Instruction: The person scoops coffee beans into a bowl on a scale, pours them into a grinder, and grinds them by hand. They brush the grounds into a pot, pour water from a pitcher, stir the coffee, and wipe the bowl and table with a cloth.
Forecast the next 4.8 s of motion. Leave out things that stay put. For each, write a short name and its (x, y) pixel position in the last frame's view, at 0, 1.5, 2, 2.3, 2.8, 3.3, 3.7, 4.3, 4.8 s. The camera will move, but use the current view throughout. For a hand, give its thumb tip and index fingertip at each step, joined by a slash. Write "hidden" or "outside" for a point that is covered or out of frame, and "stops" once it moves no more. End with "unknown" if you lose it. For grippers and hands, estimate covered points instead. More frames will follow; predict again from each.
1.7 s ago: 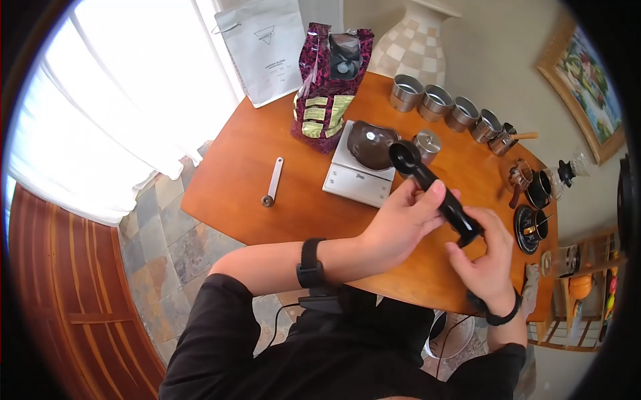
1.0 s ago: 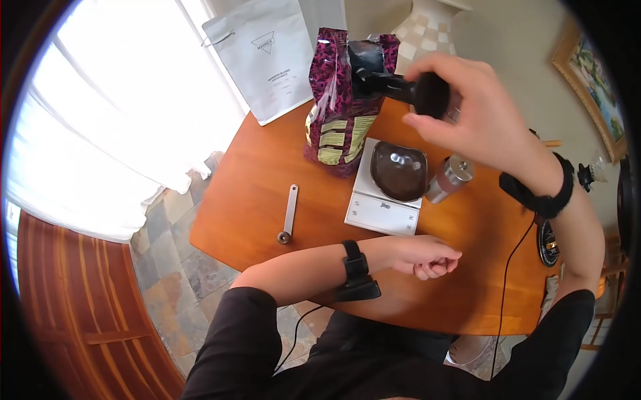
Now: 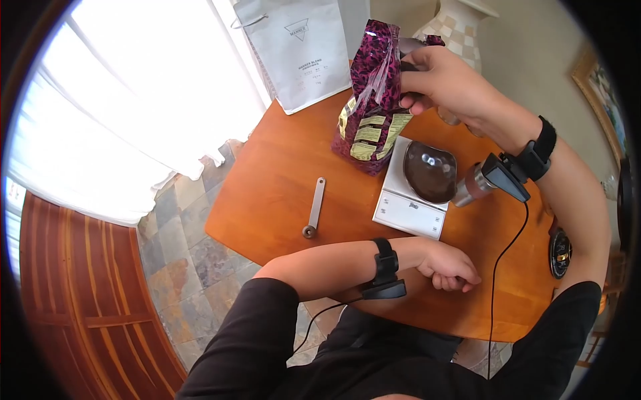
black plastic coffee scoop: (407, 68) (485, 153) (477, 169) (478, 173) (496, 182) (532, 261) (461, 261) (336, 236) (337, 223)
left hand: (475, 283)/(461, 291) (475, 285)/(461, 292) (475, 286)/(461, 292) (474, 287)/(461, 293) (475, 287)/(461, 293) (477, 287)/(460, 294) (473, 281)/(473, 283) (353, 254)/(355, 242) (358, 240)/(349, 219)
right hand: (391, 81)/(394, 86) (520, 167)/(514, 151) (510, 193)/(508, 175) (510, 204)/(505, 183) (521, 222)/(528, 189) (549, 306)/(557, 273) (488, 306)/(499, 282) (484, 264)/(477, 252) (486, 216)/(494, 191)

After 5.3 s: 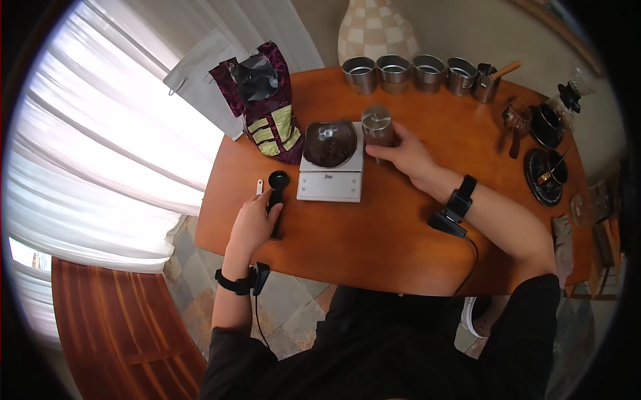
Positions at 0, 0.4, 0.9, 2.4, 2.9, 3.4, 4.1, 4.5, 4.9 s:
dark brown bowl: (330, 144) (330, 144) (330, 144) (330, 144) (330, 144) (330, 144) (334, 143) (412, 114) (442, 124)
steel hand grinder body: (379, 135) (391, 148) (405, 170) (411, 185) (403, 192) stops
round steel grinder lid: (376, 118) (389, 132) (405, 158) (381, 221) stops
left hand: (280, 205)/(271, 191) (310, 194)/(305, 170) (394, 172)/(429, 147) (384, 235)/(380, 220) (454, 305)/(434, 320) (453, 302)/(429, 312) (446, 309)/(422, 311) (447, 310)/(422, 316) (445, 309)/(421, 316)
right hand: (369, 150)/(376, 127) (387, 165)/(383, 143) (407, 190)/(390, 164) (425, 214)/(394, 191) (411, 220)/(388, 193) (418, 193)/(387, 165) (350, 136)/(346, 135) (434, 109)/(427, 96) (468, 119)/(455, 97)

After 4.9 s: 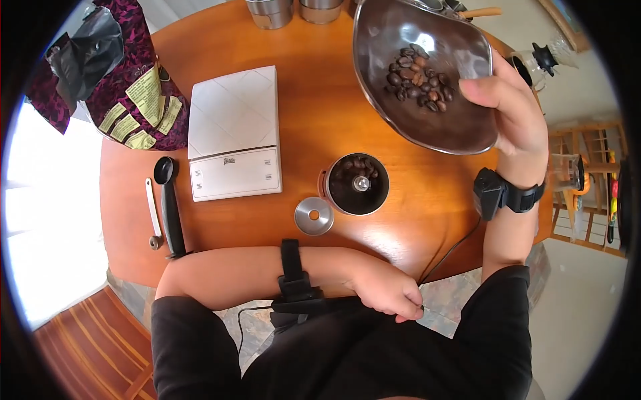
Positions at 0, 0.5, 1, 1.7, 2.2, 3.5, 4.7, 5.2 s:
dark brown bowl: (425, 76) (406, 81) (397, 91) (424, 122) (430, 124) (434, 141) (380, 35) (218, 98)
right hand: (474, 76)/(441, 34) (449, 73)/(412, 43) (469, 133)/(410, 51) (491, 194)/(436, 79) (477, 216)/(441, 92) (419, 225)/(420, 109) (458, 65)/(404, 15) (246, 75)/(238, 72)

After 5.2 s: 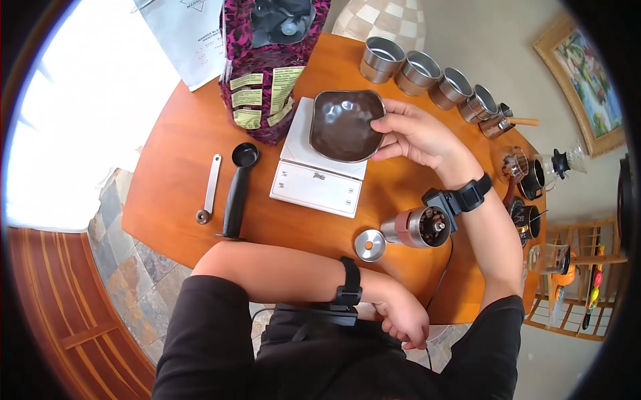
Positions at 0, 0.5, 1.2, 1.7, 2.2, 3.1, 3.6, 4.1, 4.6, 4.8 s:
steel hand grinder body: (418, 228) (418, 228) (419, 226) (419, 235) (423, 233) (431, 216) (433, 226) (438, 236) (438, 244) (438, 245)
round steel grinder lid: (370, 245) (370, 245) (370, 245) (370, 245) (370, 245) (370, 245) (372, 246) (416, 243) (448, 233) (449, 232)
right hand: (375, 120)/(359, 111) (365, 119)/(360, 117) (413, 269)/(419, 195) (412, 247)/(420, 210) (417, 242)/(430, 208) (429, 247)/(428, 201) (440, 254)/(431, 217) (448, 261)/(438, 225) (479, 231)/(436, 221) (483, 229)/(436, 218)

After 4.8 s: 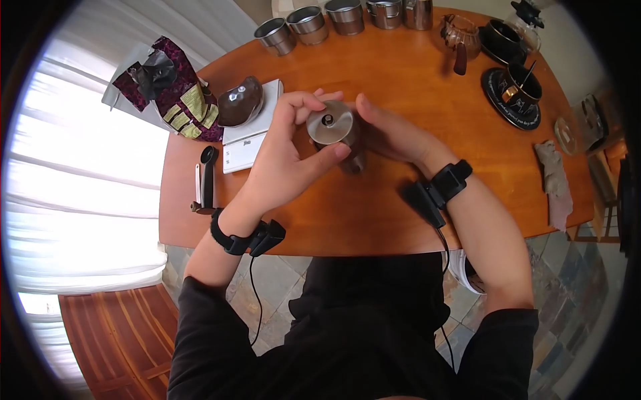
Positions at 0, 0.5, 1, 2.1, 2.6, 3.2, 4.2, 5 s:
steel hand grinder body: (340, 143) (341, 143) (332, 149) (340, 148) (348, 153) (349, 151) (352, 153) (349, 160)
round steel grinder lid: (330, 122) (340, 123) (344, 125) (342, 123) (348, 132) (350, 134) stops
metal crank handle with knob: (197, 187) (197, 187) (197, 187) (169, 181) (289, 158) (316, 156) (322, 166) (315, 168)
left hand: (344, 150)/(322, 109) (317, 102)/(342, 96) (188, 132)/(231, 134) (153, 208)/(157, 204) (231, 174)/(245, 173) (272, 211)/(282, 200) (279, 216)/(280, 212) (286, 201)/(269, 193)
right hand: (358, 94)/(318, 118) (348, 108)/(324, 122) (345, 106)/(316, 132) (348, 104)/(319, 136) (352, 107)/(325, 139) (351, 107)/(324, 141) (346, 102)/(321, 136) (356, 133)/(326, 123)

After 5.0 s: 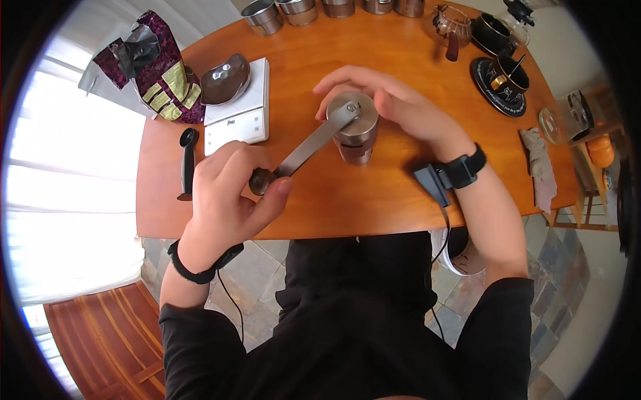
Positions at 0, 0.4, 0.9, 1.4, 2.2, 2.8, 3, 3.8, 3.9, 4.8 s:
steel hand grinder body: (354, 133) (346, 134) (357, 128) (347, 142) (370, 118) (370, 121) (365, 133) (368, 121) (366, 123) (379, 126)
round steel grinder lid: (353, 112) (342, 119) (357, 119) (346, 137) (371, 109) (371, 113) (365, 126) (369, 112) (367, 115) (381, 111)
metal crank handle with knob: (311, 144) (303, 149) (319, 124) (346, 99) (372, 135) (349, 86) (376, 104) (362, 138) (342, 135) (396, 126)
left hand: (284, 178)/(267, 168) (278, 177)/(257, 173) (271, 134)/(240, 143) (379, 43)/(336, 45) (341, 201)/(327, 199) (332, 26)/(340, 31) (411, 36)/(419, 42) (357, 191)/(395, 187) (296, 153)/(337, 122) (435, 216)/(451, 210)
right hand: (368, 103)/(326, 96) (327, 165)/(326, 122) (341, 156)/(338, 126) (341, 169)/(337, 135) (355, 145)/(352, 120) (352, 156)/(350, 122) (351, 167)/(341, 126) (350, 147)/(351, 125) (350, 155)/(347, 129) (363, 150)/(362, 128)

